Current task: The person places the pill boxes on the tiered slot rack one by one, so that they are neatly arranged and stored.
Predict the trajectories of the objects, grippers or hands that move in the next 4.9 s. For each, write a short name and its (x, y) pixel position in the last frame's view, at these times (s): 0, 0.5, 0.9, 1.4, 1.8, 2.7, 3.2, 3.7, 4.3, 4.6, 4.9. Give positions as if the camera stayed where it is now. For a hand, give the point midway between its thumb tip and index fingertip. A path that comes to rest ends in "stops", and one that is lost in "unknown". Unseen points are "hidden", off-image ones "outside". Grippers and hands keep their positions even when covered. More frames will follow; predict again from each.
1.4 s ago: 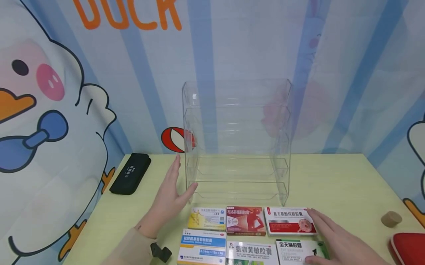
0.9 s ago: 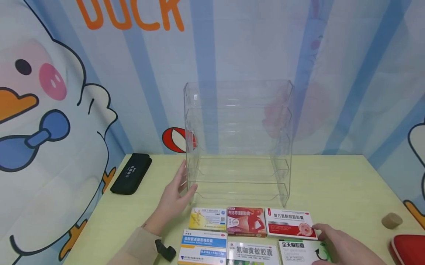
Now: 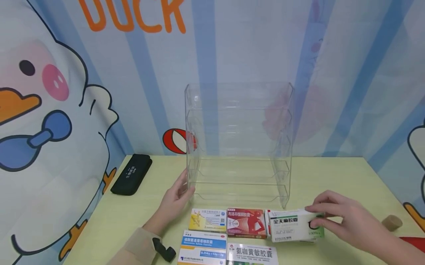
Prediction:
white and green pill box with ring logo: (296, 226) (262, 176) (238, 134) (228, 94) (222, 84) (215, 93) (209, 95) stops
right hand: (300, 212) (269, 169) (250, 132) (240, 97) (235, 88) (226, 93) (222, 95) (230, 107) (242, 153) (242, 179) (243, 197)

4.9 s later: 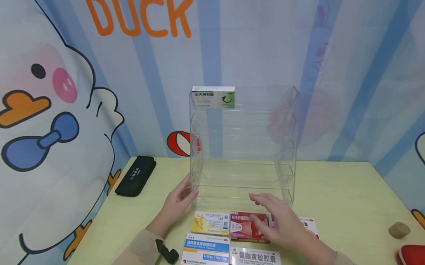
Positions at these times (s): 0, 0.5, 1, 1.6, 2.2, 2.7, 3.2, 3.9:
white pill box with green leaf picture: (256, 258) (256, 258) (256, 258) (255, 259) (255, 258) (256, 253) (259, 243) (269, 168)
right hand: (246, 200) (249, 229) (252, 245) (252, 251) (252, 250) (253, 240) (258, 229) (271, 162)

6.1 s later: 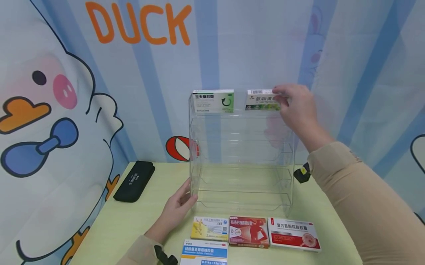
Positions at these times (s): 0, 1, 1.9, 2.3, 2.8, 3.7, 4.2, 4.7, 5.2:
right hand: (269, 98) (271, 102) (249, 149) (239, 171) (223, 197) (212, 227) (211, 238) (211, 247) (213, 249)

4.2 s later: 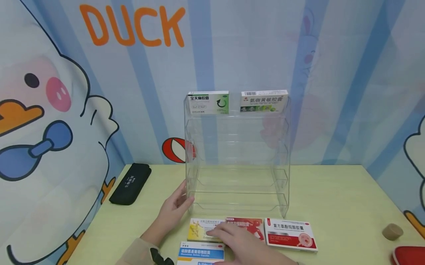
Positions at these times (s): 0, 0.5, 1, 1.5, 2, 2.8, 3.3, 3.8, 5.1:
blue and white pill box with orange stripe: (201, 256) (201, 256) (201, 257) (201, 257) (200, 256) (209, 228) (223, 177) (230, 134) (218, 128)
right hand: (208, 239) (207, 248) (209, 250) (209, 250) (206, 245) (219, 216) (234, 172) (243, 136) (227, 127)

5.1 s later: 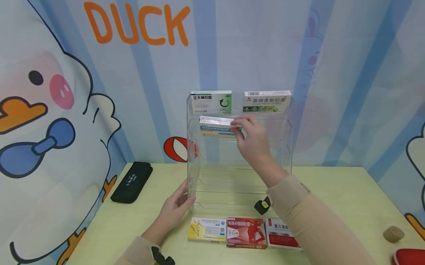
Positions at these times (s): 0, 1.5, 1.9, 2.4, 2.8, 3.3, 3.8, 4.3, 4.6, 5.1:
blue and white pill box with orange stripe: (220, 127) (211, 127) stops
white pill box with red band: (285, 234) (285, 234) (285, 234) (285, 234) (285, 234) (285, 234) (294, 234) (294, 235) (296, 239) (296, 235)
right hand: (230, 126) (224, 128) (228, 148) (238, 193) (256, 212) (274, 221) (280, 221) (281, 224) (283, 225) (289, 220)

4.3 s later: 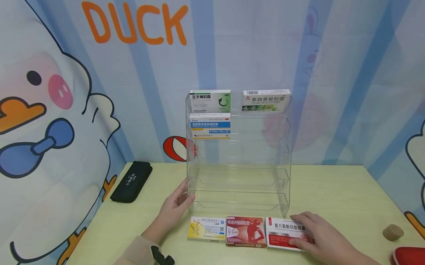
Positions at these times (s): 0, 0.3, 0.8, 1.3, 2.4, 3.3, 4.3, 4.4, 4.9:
white pill box with red band: (292, 234) (293, 238) (291, 233) (281, 199) (254, 114) (264, 122) (265, 127) stops
right hand: (280, 223) (282, 224) (288, 219) (283, 190) (263, 113) (265, 119) (266, 123) (266, 123) (260, 128)

